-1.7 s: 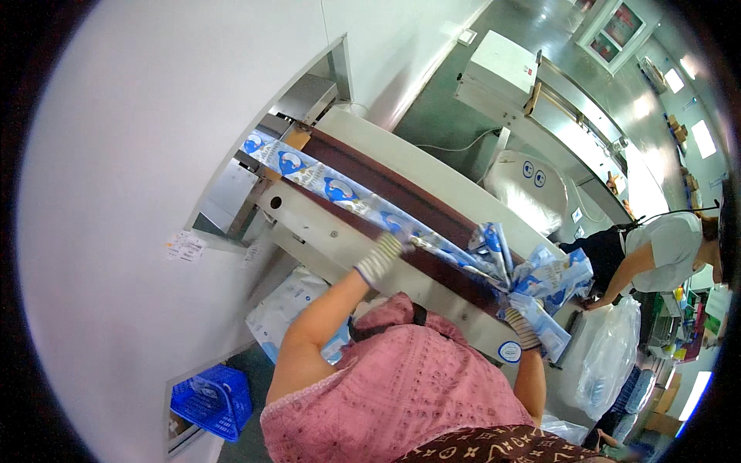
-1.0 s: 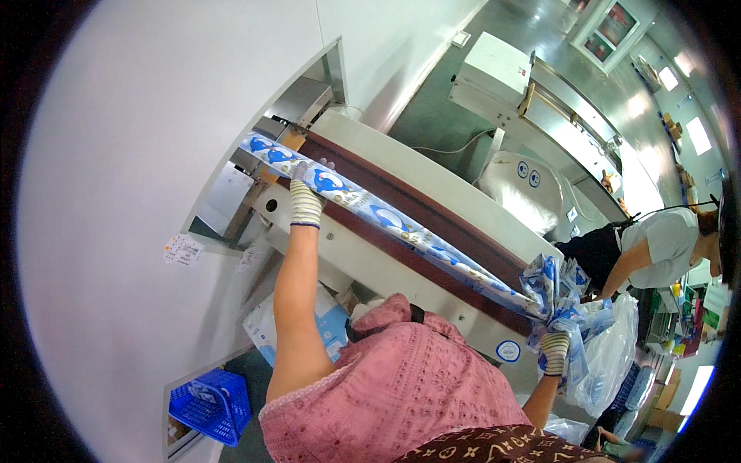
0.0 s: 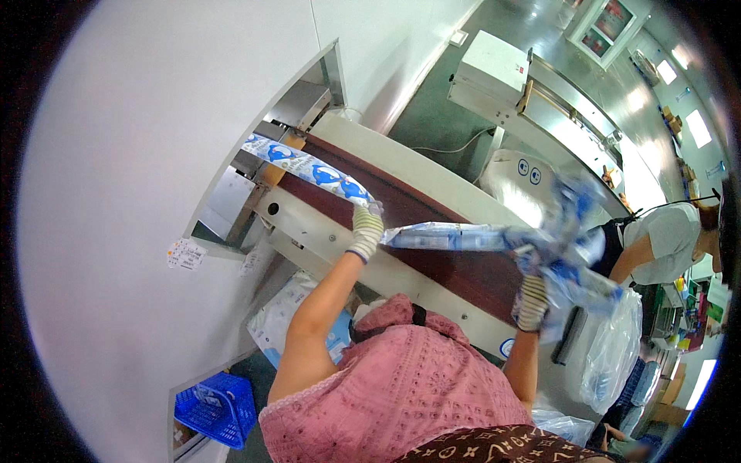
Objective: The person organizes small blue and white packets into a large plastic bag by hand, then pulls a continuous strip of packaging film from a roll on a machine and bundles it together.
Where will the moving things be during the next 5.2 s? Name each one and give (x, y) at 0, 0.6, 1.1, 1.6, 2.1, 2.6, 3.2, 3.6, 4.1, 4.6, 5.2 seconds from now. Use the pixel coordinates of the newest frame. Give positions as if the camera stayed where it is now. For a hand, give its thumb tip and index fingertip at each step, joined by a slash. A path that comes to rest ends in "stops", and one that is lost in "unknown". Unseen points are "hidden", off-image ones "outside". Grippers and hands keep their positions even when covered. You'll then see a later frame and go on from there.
blue and white packaging film strip: (538, 245) (423, 204) (458, 218) (494, 254) (520, 276) (540, 300) (524, 307) (496, 222) (423, 191) (461, 197) (481, 237)
left hand: (374, 203)/(374, 198) (428, 246)/(425, 232) (456, 283)/(455, 271) (401, 220)/(406, 216) (332, 180)/(344, 177) (319, 171)/(332, 171) (360, 171)/(357, 161) (389, 192)/(386, 184) (429, 243)/(425, 233) (459, 270)/(457, 248) (393, 171)/(399, 169)
right hand: (546, 272)/(543, 260) (400, 239)/(414, 234) (441, 252)/(446, 247) (485, 282)/(491, 281) (529, 298)/(530, 300) (558, 322)/(560, 326) (565, 341)/(565, 335) (527, 254)/(518, 240) (411, 219)/(415, 216) (449, 225)/(458, 229) (484, 259)/(484, 259)

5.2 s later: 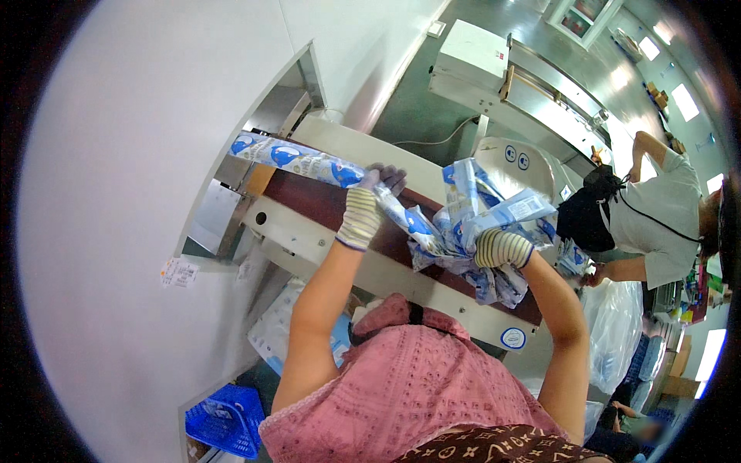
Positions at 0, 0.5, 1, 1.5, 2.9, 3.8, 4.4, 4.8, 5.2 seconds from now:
blue and white packaging film strip: (469, 229) (448, 240) (489, 186) (469, 219) (454, 209) (512, 256) (534, 287) (503, 280) (487, 205)
left hand: (374, 171)/(380, 168) (431, 169)/(437, 171) (362, 189)/(369, 199) (345, 171)/(351, 173) (406, 220)/(407, 212) (318, 169)/(321, 169) (357, 193)/(356, 184) (388, 193)/(384, 186) (417, 223)/(422, 220)
right hand: (474, 251)/(475, 251) (500, 242)/(488, 236) (518, 184)/(513, 172) (465, 210)/(464, 199) (442, 199)/(448, 187) (518, 251)/(521, 247) (544, 275)/(549, 265) (541, 252)/(542, 246) (512, 217)/(510, 208)

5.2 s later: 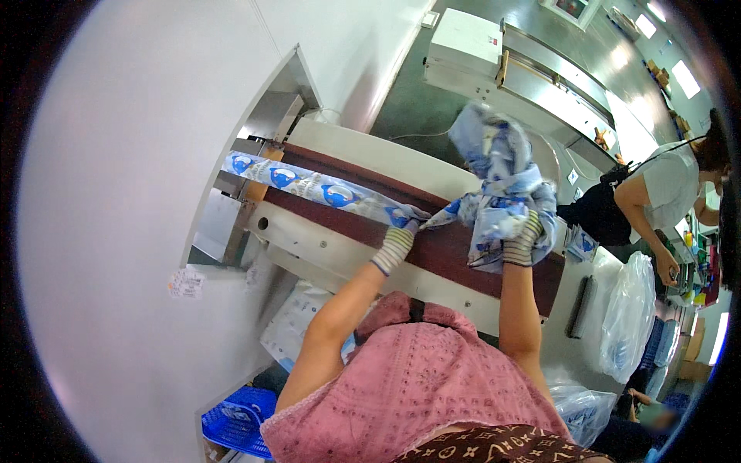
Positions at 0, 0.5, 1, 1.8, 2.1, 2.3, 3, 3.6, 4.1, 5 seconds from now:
blue and white packaging film strip: (492, 197) (482, 214) (511, 237) (539, 282) (516, 270) (511, 253) (447, 192) (454, 208) (504, 230) (542, 271)
left hand: (423, 218)/(427, 215) (466, 241)/(466, 230) (473, 265)/(479, 247) (355, 193)/(358, 180) (382, 178)/(380, 166) (405, 182)/(404, 173) (435, 210)/(446, 205) (496, 251)/(498, 234) (393, 219)/(399, 215) (314, 180)/(319, 176)
right hand: (518, 208)/(515, 199) (473, 217)/(477, 206) (501, 247)/(505, 236) (554, 288)/(558, 280) (571, 278)/(573, 271) (559, 267)/(558, 258) (452, 190)/(452, 177) (441, 212)/(441, 199) (510, 244)/(511, 231) (567, 290)/(572, 279)

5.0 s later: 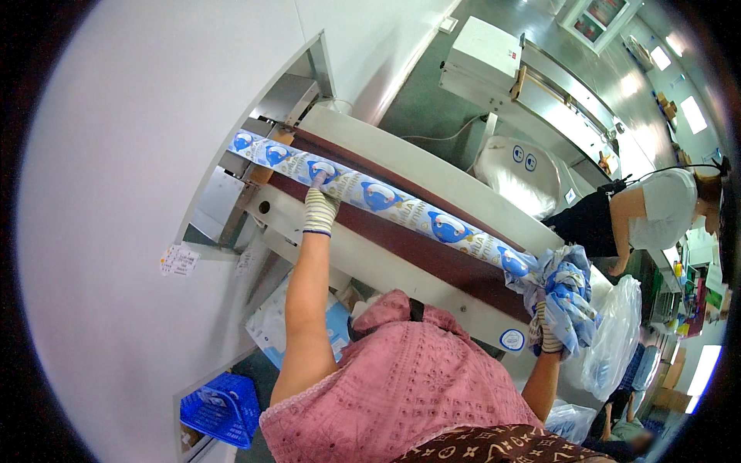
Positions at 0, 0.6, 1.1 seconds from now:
blue and white packaging film strip: (546, 287) (563, 291) (568, 307)
left hand: (324, 173)/(329, 169) (306, 169)/(312, 166) (304, 164)/(310, 163)
right hand: (562, 304)/(567, 295) (572, 324)/(578, 317) (579, 336)/(587, 330)

